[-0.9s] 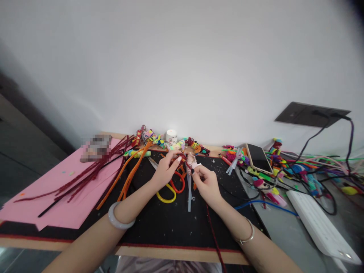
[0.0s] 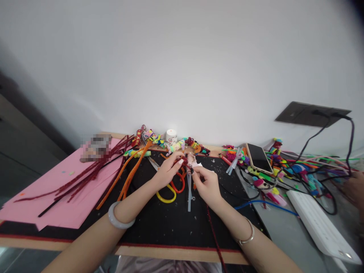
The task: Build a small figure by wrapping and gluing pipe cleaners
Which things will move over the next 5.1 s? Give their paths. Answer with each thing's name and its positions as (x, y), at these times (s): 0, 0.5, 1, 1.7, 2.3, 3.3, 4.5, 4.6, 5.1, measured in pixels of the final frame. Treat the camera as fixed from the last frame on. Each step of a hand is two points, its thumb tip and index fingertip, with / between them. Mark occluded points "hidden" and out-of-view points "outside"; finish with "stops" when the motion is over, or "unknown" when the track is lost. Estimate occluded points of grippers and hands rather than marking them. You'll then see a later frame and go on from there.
dark red pipe cleaner figure: (183, 160) (184, 161) (183, 161) (180, 165) (180, 166) stops
left hand: (183, 161)/(186, 158) (185, 162)/(186, 158) (186, 161)/(186, 159) (183, 157)/(184, 161) (184, 158)/(186, 167) (183, 161)/(183, 171) (183, 160)/(184, 168) stops

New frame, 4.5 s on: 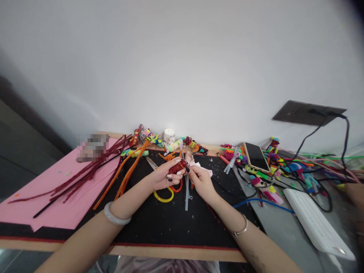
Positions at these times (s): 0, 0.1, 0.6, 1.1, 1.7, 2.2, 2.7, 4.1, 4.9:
dark red pipe cleaner figure: (178, 167) (179, 167) (178, 168) (178, 169) (179, 169) (181, 167) (181, 166) (183, 162) (185, 165)
left hand: (181, 159)/(182, 168) (181, 160)/(182, 167) (181, 161)/(182, 166) (181, 161)/(182, 167) (181, 161)/(182, 165) (182, 162)/(184, 163) (180, 158)/(186, 163) (186, 167)/(189, 153) (188, 170)/(192, 155)
right hand: (189, 169)/(187, 176) (189, 170)/(186, 177) (189, 170)/(186, 177) (188, 170)/(186, 178) (189, 170)/(186, 177) (190, 169)/(191, 178) (191, 168)/(192, 178) (190, 168)/(189, 164) (190, 167)/(189, 165)

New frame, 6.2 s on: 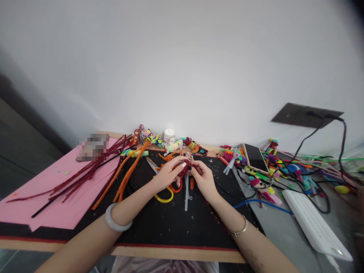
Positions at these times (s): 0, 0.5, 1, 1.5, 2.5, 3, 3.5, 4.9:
right hand: (190, 168)/(189, 165) (190, 168)/(188, 165) (190, 169)/(189, 165) (193, 165)/(192, 171) stops

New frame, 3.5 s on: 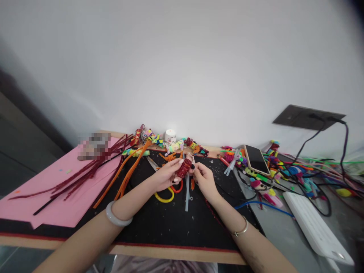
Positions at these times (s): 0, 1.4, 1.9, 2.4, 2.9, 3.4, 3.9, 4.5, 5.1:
dark red pipe cleaner figure: (184, 168) (185, 163) (179, 161) (174, 155) stops
pale pink hot glue gun: (191, 161) (191, 161) (191, 161) (190, 164) (192, 164) (197, 166) stops
left hand: (184, 162)/(186, 164) (186, 163)/(189, 158) (183, 163)/(187, 155) (176, 154)/(176, 148) (173, 151)/(174, 147) (175, 153)/(175, 148) stops
right hand: (192, 167)/(191, 173) (192, 168)/(191, 173) (190, 172)/(190, 178) (199, 171)/(196, 160) (198, 173)/(199, 164) (190, 169)/(190, 169) stops

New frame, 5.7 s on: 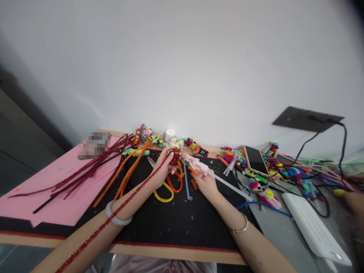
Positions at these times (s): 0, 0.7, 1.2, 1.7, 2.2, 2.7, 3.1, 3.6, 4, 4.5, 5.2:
dark red pipe cleaner figure: (175, 156) (170, 154) (172, 154) (182, 162) (184, 163) (183, 166) (182, 168) (182, 168) (183, 168) (184, 164) (185, 166)
left hand: (174, 153)/(176, 149) (170, 150)/(170, 145) (176, 155)/(177, 148) (183, 164)/(189, 158) (183, 161)/(186, 157) (183, 161)/(187, 158) (182, 162)/(187, 159) (183, 162)/(188, 162) (181, 161)/(187, 161) (186, 167)/(189, 160) (186, 164)/(190, 159)
right hand: (192, 170)/(189, 166) (194, 167)/(194, 162) (197, 172)/(197, 160) (191, 176)/(190, 178) (195, 170)/(192, 177) (192, 168)/(192, 177) (190, 168)/(188, 177) (190, 168)/(188, 176) (190, 168)/(189, 175) stops

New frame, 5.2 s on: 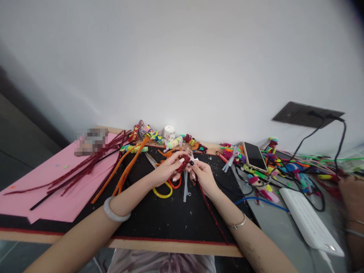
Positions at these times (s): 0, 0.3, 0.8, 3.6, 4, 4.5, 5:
dark red pipe cleaner figure: (184, 162) (184, 162) (182, 159) (175, 154) stops
pale pink hot glue gun: (191, 157) (191, 157) (191, 157) hidden (197, 161) stops
left hand: (184, 160)/(189, 155) (184, 159)/(187, 156) (184, 160)/(187, 157) (177, 152)/(178, 148) stops

